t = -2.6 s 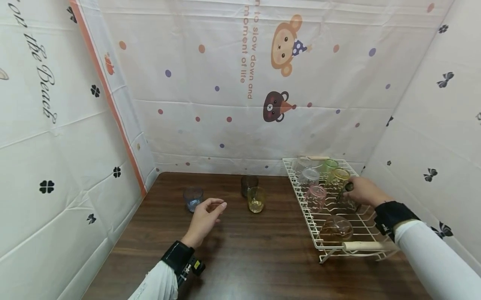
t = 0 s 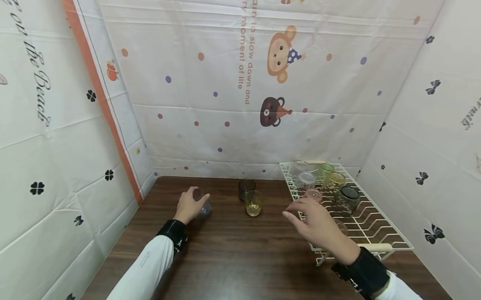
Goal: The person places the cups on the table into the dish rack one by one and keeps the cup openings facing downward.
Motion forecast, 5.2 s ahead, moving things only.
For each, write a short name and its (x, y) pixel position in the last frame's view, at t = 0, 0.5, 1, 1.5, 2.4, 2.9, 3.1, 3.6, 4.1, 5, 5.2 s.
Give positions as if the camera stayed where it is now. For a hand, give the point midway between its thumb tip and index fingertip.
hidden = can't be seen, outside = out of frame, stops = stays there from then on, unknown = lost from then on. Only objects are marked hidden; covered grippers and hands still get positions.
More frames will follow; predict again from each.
blue glass cup: (201, 204) (223, 202) (234, 206) (246, 212) (268, 214) (316, 204) (321, 205) (322, 209) (319, 218) (318, 221) (321, 224)
left hand: (202, 193) (216, 195) (232, 202) (244, 205) (248, 208) (239, 209) (238, 210) (235, 210) (236, 211) (248, 214) (254, 213)
right hand: (286, 216) (273, 215) (263, 215) (259, 207) (273, 207) (320, 194) (326, 195) (325, 202) (323, 211) (317, 208) (317, 203)

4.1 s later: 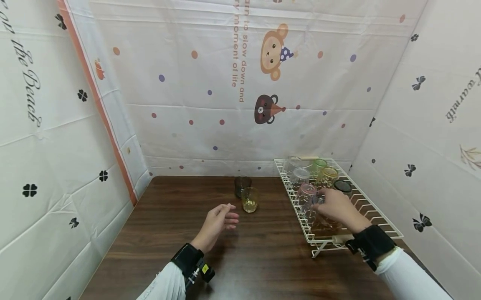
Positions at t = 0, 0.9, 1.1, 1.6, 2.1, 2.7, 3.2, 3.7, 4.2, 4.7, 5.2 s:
yellow glass cup: (250, 200) (250, 200) (250, 200) (250, 200) (253, 202) (257, 204) (254, 203) (256, 203) (265, 205) (265, 206) (298, 191)
left hand: (233, 208) (245, 210) (250, 209) (261, 200) (260, 198) (259, 199) (253, 195) (249, 197) (256, 202) (259, 204) (254, 200)
right hand: (318, 204) (312, 202) (312, 197) (303, 195) (298, 201) (299, 202) (294, 203) (281, 203) (269, 204) (267, 203) (304, 190)

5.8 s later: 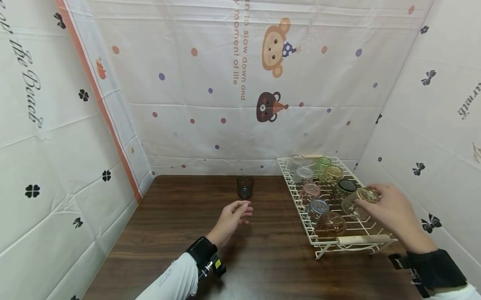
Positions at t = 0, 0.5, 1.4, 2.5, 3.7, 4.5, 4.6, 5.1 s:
smoky dark glass cup: (245, 187) (245, 187) (245, 187) (245, 187) (254, 181) (248, 188) (247, 191) (254, 205)
left hand: (250, 206) (246, 206) (245, 213) (247, 193) (256, 183) (246, 180) (243, 182) (246, 195)
right hand: (364, 195) (365, 205) (360, 206) (366, 192) (330, 208) (327, 210) (323, 210) (284, 212)

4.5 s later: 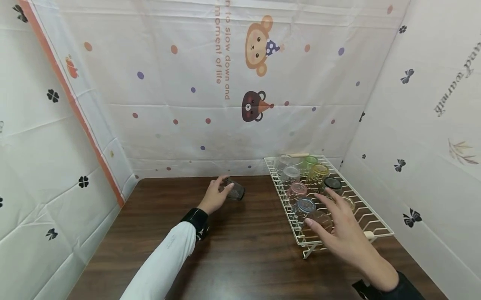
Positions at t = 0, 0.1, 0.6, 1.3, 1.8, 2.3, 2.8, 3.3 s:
smoky dark glass cup: (233, 190) (232, 193) (240, 206) (246, 217) (252, 224) (285, 216) (348, 210) (359, 215)
left hand: (233, 181) (230, 183) (233, 197) (240, 207) (247, 214) (248, 216) (238, 216) (228, 211)
right hand: (313, 209) (309, 209) (270, 212) (251, 212) (257, 220) (292, 212) (354, 202) (367, 205)

